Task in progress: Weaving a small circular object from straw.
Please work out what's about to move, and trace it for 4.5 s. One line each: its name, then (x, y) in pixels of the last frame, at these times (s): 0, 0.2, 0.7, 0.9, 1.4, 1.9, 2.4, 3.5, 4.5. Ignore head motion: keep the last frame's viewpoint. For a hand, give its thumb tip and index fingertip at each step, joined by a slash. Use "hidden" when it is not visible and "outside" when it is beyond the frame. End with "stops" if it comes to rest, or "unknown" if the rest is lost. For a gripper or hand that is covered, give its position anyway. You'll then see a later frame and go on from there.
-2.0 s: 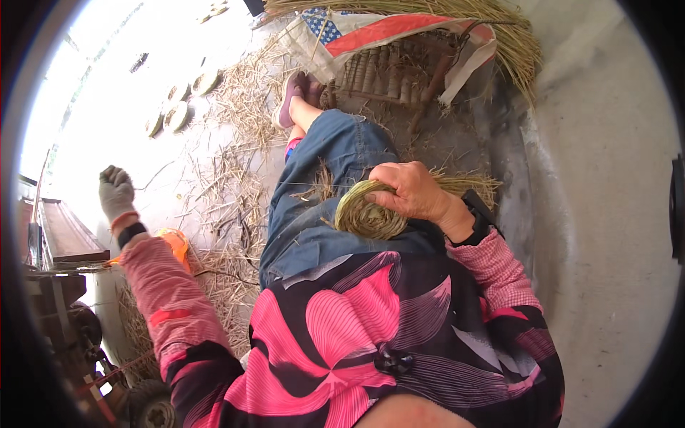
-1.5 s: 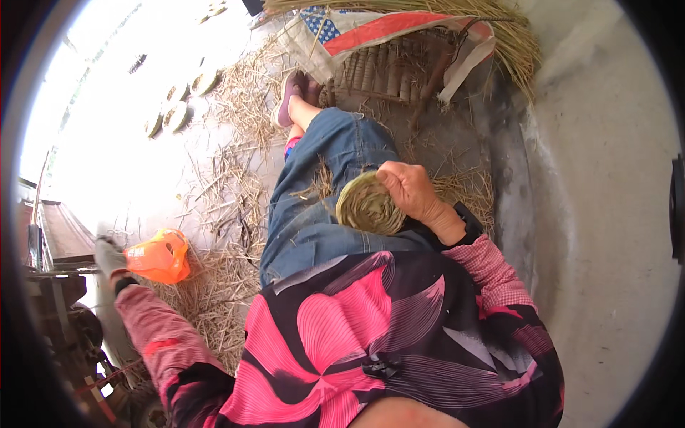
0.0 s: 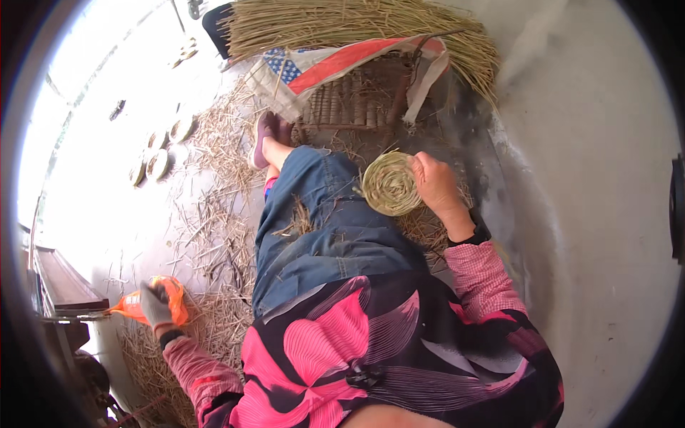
coiled straw basket: (392, 184) (368, 197) (336, 228) (336, 229) (340, 245) (347, 229) (340, 232) (384, 178) (541, 198)
thin white thread: hidden hidden hidden hidden hidden (281, 230) hidden (331, 194) hidden
left hand: (151, 274)/(154, 271) (178, 265)/(181, 263) (299, 240)/(304, 226) (299, 241)/(302, 228) (327, 207)/(317, 181) (239, 189)/(247, 166) (313, 219)/(312, 222) (196, 213)/(197, 203) (225, 237)/(227, 233)
right hand: (406, 159)/(415, 165) (382, 167)/(392, 172) (337, 198)/(354, 200) (336, 200)/(354, 202) (330, 216)/(338, 211) (360, 210)/(367, 196) (346, 208)/(354, 199) (396, 162)/(408, 157) (554, 196)/(559, 205)

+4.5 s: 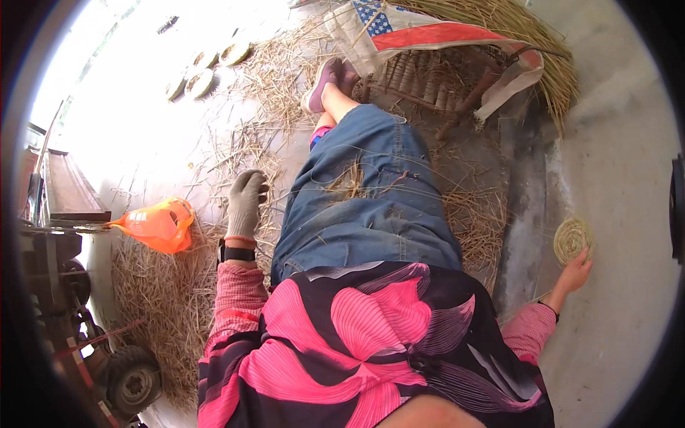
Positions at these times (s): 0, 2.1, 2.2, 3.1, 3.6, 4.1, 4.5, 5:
coiled straw basket: (573, 242) (561, 118) (563, 119) (413, 175) (391, 214) (386, 214) (393, 215) (411, 189)
thin white thread: hidden (442, 95) (447, 98) (452, 109) (314, 184) (314, 186) (315, 190) hidden
left hand: (259, 176)/(262, 172) (175, 160)/(177, 153) (164, 175)/(165, 170) (273, 80)/(278, 105) (182, 122)/(181, 125) (265, 139)/(269, 146) (377, 198)/(368, 187) (224, 159)/(241, 155)
right hand: (585, 246)/(584, 256) (549, 120)/(551, 122) (554, 126)/(554, 129) (428, 150)/(429, 142) (391, 194)/(407, 184) (394, 179)/(406, 183) (403, 188)/(414, 185) (433, 162)/(441, 170)

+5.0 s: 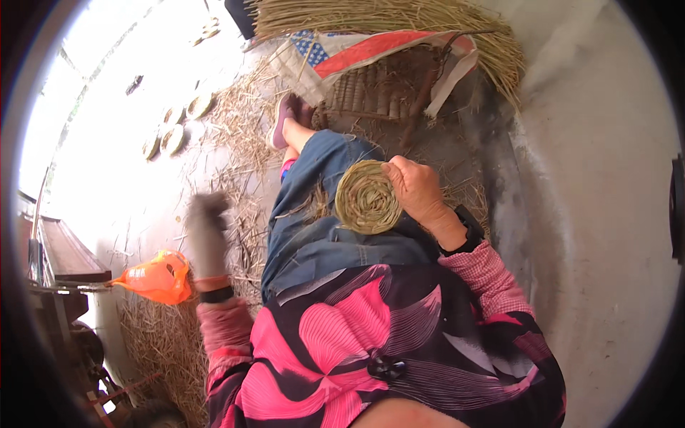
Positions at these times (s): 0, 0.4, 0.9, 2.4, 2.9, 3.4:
coiled straw basket: (368, 197) (363, 200) (355, 213) (355, 217) (361, 216) (361, 212)
left hand: (202, 206)/(215, 200) (210, 227)/(211, 219) (324, 214)/(328, 206) (286, 194)/(288, 168) (348, 209)/(353, 191) (315, 208)/(329, 186)
right hand: (381, 166)/(393, 172) (377, 167)/(390, 175) (359, 181)/(374, 186) (362, 194)/(373, 185) (359, 188)/(372, 185) (359, 192)/(379, 184)

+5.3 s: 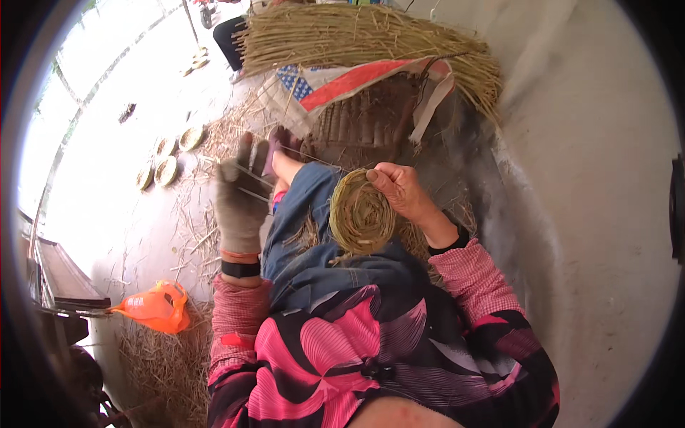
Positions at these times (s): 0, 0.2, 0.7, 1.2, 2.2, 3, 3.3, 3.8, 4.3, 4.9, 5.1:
coiled straw basket: (362, 212) (359, 226) (356, 243) (352, 249) (337, 244) (343, 250) (340, 246) (349, 245) (344, 249) (345, 231) (342, 232)
long metal needle: (252, 174) (209, 200) hidden hidden (304, 240) (311, 234) (314, 232) (362, 200) (351, 204) (340, 232) (336, 240)
thin white thread: (305, 156) (299, 203) (276, 221) (251, 246) hidden (306, 213) (303, 238) (298, 274) (300, 272) stops
left hand: (226, 161)/(234, 165) (228, 201)/(238, 216) (189, 228)/(189, 234) (140, 238)/(147, 248) (292, 257)/(294, 249) (316, 243)/(317, 235) (301, 253)/(300, 246) (167, 281)/(157, 276) (309, 201)/(321, 194) (380, 268)/(405, 252) (367, 277)/(392, 259)
right hand: (369, 172)/(368, 187) (359, 194)/(371, 199) (354, 212)/(369, 216) (355, 222)/(360, 222) (333, 213)/(351, 213) (329, 221)/(347, 219) (335, 216)/(353, 217) (356, 227)/(369, 215) (348, 235)/(360, 222) (347, 219)/(359, 216) (339, 221)/(360, 215)

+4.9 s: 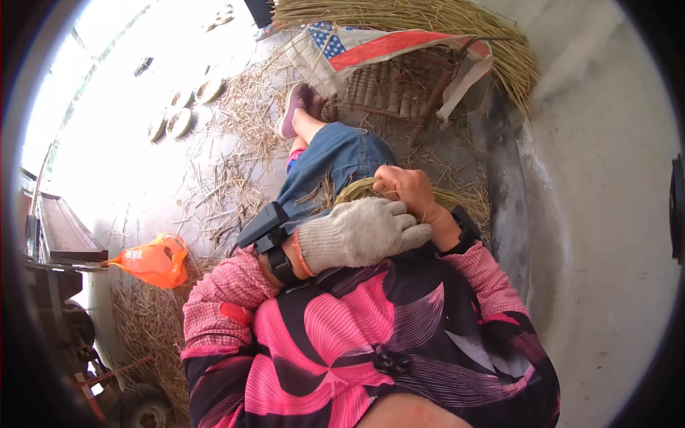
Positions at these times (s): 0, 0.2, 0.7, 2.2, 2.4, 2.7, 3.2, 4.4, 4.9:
coiled straw basket: (364, 198) (361, 198) (348, 213) (423, 136) (396, 164) (371, 193) (359, 221) (362, 226) (369, 202)
long metal needle: (361, 198) (356, 206) (342, 230) hidden hidden hidden hidden hidden hidden
left hand: (398, 242)/(426, 229) (383, 250)/(412, 235) (349, 170)/(360, 168) (304, 115)/(312, 92) (369, 160)/(388, 141) (286, 171)/(287, 168) (282, 135)/(280, 153) (343, 209)/(338, 200) (235, 195)/(234, 177)
right hand: (369, 185)/(381, 184) (360, 186)/(382, 183) (347, 208)/(374, 191) (428, 72)/(393, 93) (403, 104)/(399, 126) (372, 154)/(386, 162) (360, 184)/(371, 188) (373, 194)/(384, 198) (383, 169)/(395, 175)

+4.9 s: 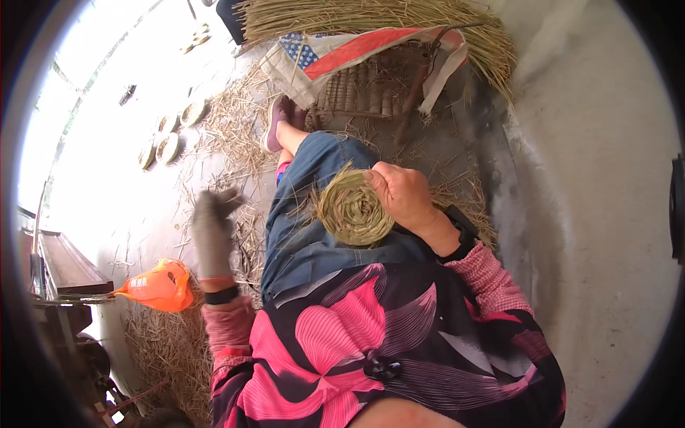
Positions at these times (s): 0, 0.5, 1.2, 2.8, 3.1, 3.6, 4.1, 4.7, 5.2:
coiled straw basket: (355, 208) (353, 211) (355, 214) (346, 215) (343, 221) (340, 207) (499, 124) (383, 169) (365, 198)
long metal needle: hidden hidden hidden hidden (356, 168) (273, 140) hidden hidden hidden
thin white thread: hidden hidden hidden (361, 162) (325, 232) (301, 173) (376, 158) (393, 84) (313, 181)
left hand: (227, 215)/(223, 198) (317, 218)/(322, 204) (320, 217)/(323, 206) (342, 236)/(343, 224) (307, 201)/(309, 186) (264, 116)/(271, 120) (156, 268)/(157, 266) (344, 159)/(349, 130) (258, 183)/(257, 193)
right hand: (365, 173)/(378, 178) (354, 176)/(371, 184) (353, 179)/(370, 186) (346, 195)/(361, 189) (343, 211)/(357, 193) (343, 192)/(352, 173) (484, 117)/(479, 123) (381, 119)/(361, 131) (363, 173)/(376, 170)

